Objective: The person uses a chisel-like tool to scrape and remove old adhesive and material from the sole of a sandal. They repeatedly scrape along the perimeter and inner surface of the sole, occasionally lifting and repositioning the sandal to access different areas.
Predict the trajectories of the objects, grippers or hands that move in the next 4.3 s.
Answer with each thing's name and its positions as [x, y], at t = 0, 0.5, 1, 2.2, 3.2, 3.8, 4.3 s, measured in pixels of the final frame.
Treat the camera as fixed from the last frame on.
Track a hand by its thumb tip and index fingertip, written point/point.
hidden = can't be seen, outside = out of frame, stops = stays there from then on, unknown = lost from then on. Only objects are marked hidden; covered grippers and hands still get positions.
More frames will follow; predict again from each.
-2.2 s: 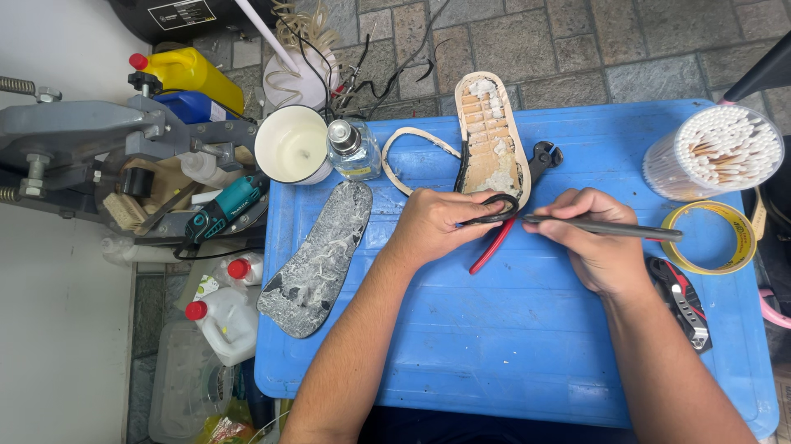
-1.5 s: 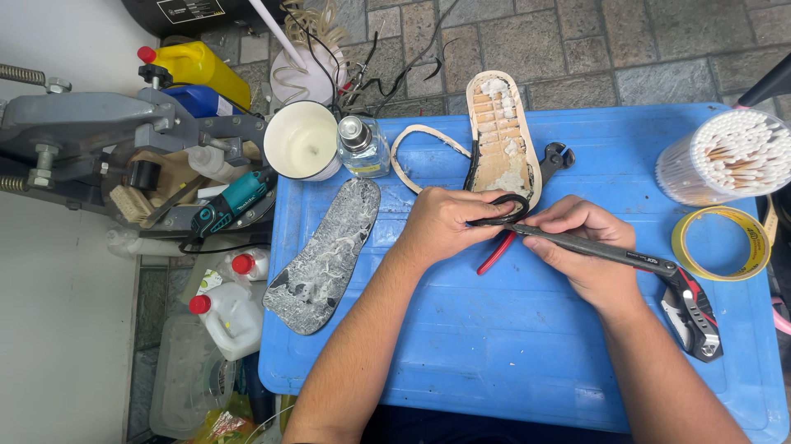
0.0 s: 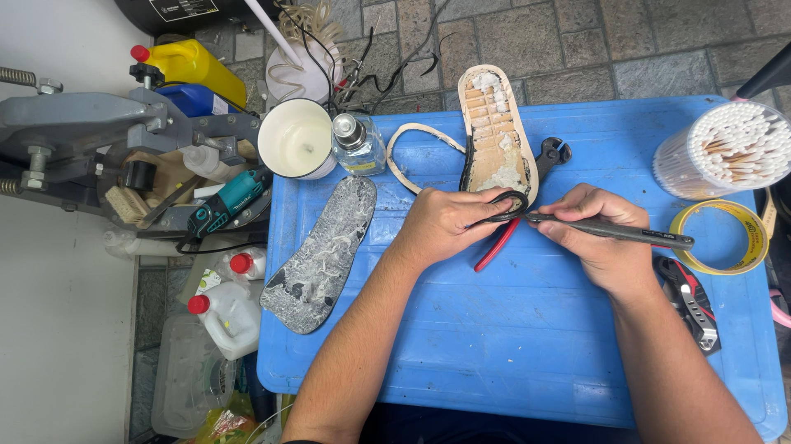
gray and red snap-blade knife: [607, 229] [609, 229] [611, 234] [674, 264] [612, 247] [604, 264] [586, 290]
left hand: [499, 229]/[510, 203] [499, 228]/[509, 203] [505, 226]/[504, 205] [537, 197]/[537, 187] [541, 197]/[532, 184] [537, 194]/[532, 183] [533, 182]/[528, 174]
right hand: [546, 224]/[563, 221] [547, 223]/[564, 221] [548, 225]/[566, 222] [628, 234]/[624, 239] [580, 214]/[569, 209] [576, 230]/[568, 224] [553, 255]/[545, 251]

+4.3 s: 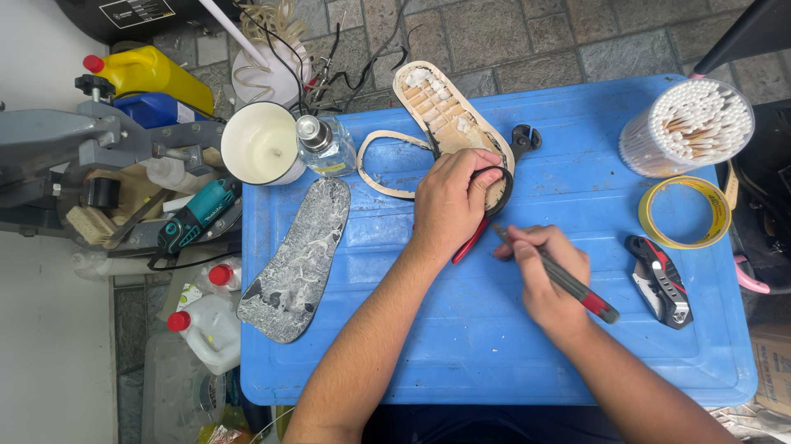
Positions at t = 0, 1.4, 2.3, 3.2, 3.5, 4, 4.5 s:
gray and red snap-blade knife: [557, 274] [576, 236] [576, 246] [572, 252] [591, 232] [577, 230] [576, 240]
right hand: [523, 243]/[516, 239] [539, 207]/[536, 206] [541, 214]/[538, 215] [536, 224]/[533, 225] [556, 199]/[554, 197] [537, 201]/[537, 200] [541, 210]/[539, 211]

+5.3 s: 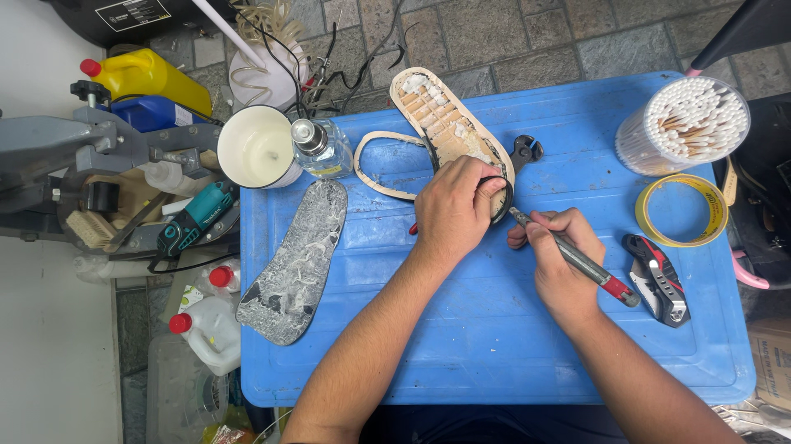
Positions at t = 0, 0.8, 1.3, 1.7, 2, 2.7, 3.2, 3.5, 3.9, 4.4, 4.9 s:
gray and red snap-blade knife: [573, 257] [573, 235] [569, 254] [568, 256] [568, 258] [583, 217] [571, 247] [569, 253] [567, 257] [606, 257] [594, 236]
left hand: [504, 177]/[491, 176] [499, 178]/[489, 175] [500, 177]/[489, 175] [499, 175]/[487, 176] [499, 173]/[487, 175] [503, 180]/[489, 176] [497, 176]/[486, 177] [497, 174]/[486, 176] [497, 174]/[486, 175] [498, 175]/[488, 173] [517, 182]/[487, 204]
right hand: [535, 227]/[536, 227] [534, 206]/[532, 208] [531, 222]/[531, 224] [530, 225]/[531, 227] [532, 229]/[531, 230] [537, 192]/[539, 192] [532, 215]/[534, 216] [529, 221]/[531, 223] [528, 226]/[530, 229] [571, 219]/[576, 214] [555, 204]/[555, 192]

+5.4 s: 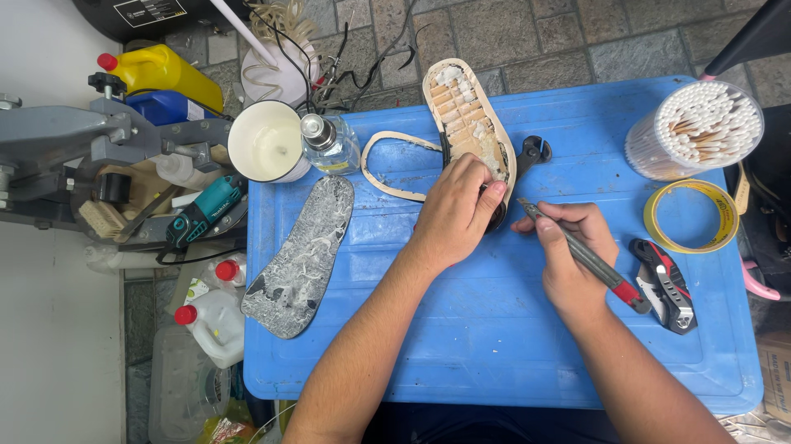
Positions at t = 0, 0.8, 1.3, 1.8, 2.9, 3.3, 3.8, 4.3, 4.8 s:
tan sandal sole with black edge strip: [473, 137] [479, 140] [479, 139] [480, 141] [481, 138] [481, 139] [487, 147] [463, 168] [462, 164]
gray and red snap-blade knife: [583, 255] [566, 273] [574, 262] [569, 274] [573, 264] [596, 278] [598, 228] [610, 206] [600, 214]
left hand: [503, 184]/[486, 188] [508, 190]/[494, 185] [510, 192]/[494, 186] [508, 190]/[493, 184] [502, 182]/[494, 182] [499, 169]/[487, 172] [537, 216]/[517, 204] [522, 276]/[516, 211] [523, 264]/[510, 234]
right hand: [545, 220]/[545, 210] [530, 230]/[528, 231] [538, 220]/[538, 217] [530, 231]/[532, 237] [533, 228]/[534, 228] [557, 230]/[557, 234] [539, 205]/[552, 193] [536, 205]/[545, 191] [529, 203]/[540, 190]

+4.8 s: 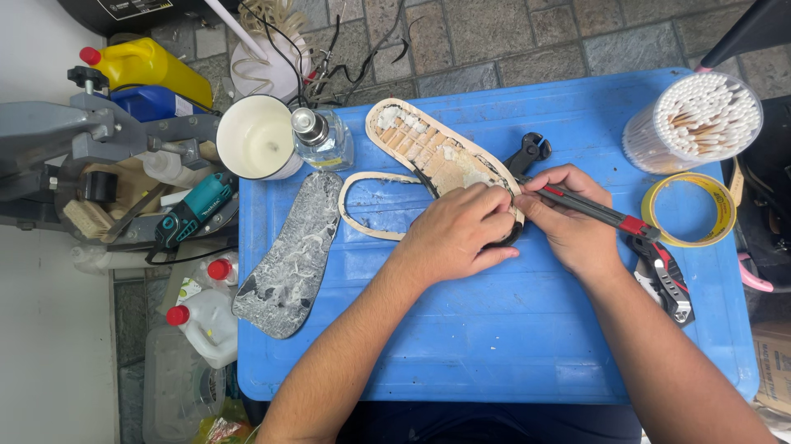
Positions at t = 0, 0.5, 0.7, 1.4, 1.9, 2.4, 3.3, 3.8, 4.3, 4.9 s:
tan sandal sole with black edge strip: [452, 162] [445, 153] [444, 151] [441, 150] [442, 151] [442, 152] [442, 154] [448, 153] [445, 156] [455, 158]
gray and red snap-blade knife: [591, 208] [601, 234] [598, 232] [584, 243] [580, 249] [581, 252] [600, 210] [608, 210] [621, 225] [587, 227]
left hand: [515, 260]/[502, 230] [509, 242]/[492, 209] [504, 243]/[485, 213] [502, 237]/[491, 199] [510, 203]/[490, 191] [514, 198]/[494, 194] [512, 204]/[497, 200] [514, 195]/[503, 196] [510, 193]/[500, 192] [516, 271]/[510, 216]
right hand: [521, 199]/[531, 186] [557, 217]/[555, 205] [549, 215]/[547, 205] [532, 223]/[538, 222] [534, 222]/[543, 224] [538, 221]/[544, 226] [543, 202]/[541, 191] [545, 206]/[548, 207] [574, 203]/[570, 206] [521, 210]/[537, 204]

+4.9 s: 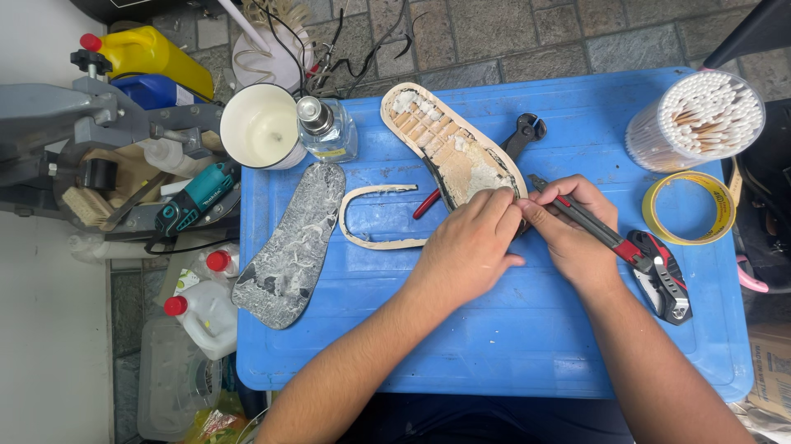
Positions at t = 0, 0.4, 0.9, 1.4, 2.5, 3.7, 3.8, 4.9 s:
tan sandal sole with black edge strip: [461, 150] [465, 156] [468, 157] [460, 150] [480, 206] [447, 228] [449, 229] [453, 223]
gray and red snap-blade knife: [592, 223] [587, 227] [590, 218] [580, 220] [555, 234] [546, 209] [559, 215] [554, 242]
left hand: [519, 265]/[516, 210] [498, 262]/[501, 235] [501, 255]/[488, 243] [494, 230]/[491, 209] [520, 324]/[523, 306] [458, 254]/[440, 199] [453, 254]/[435, 204] [457, 248]/[452, 188]
right hand: [526, 204]/[542, 199] [522, 205]/[541, 202] [527, 198]/[544, 195] [521, 204]/[533, 198] [508, 224]/[532, 202] [490, 188]/[503, 178] [514, 177]/[515, 167] [499, 221]/[495, 200]

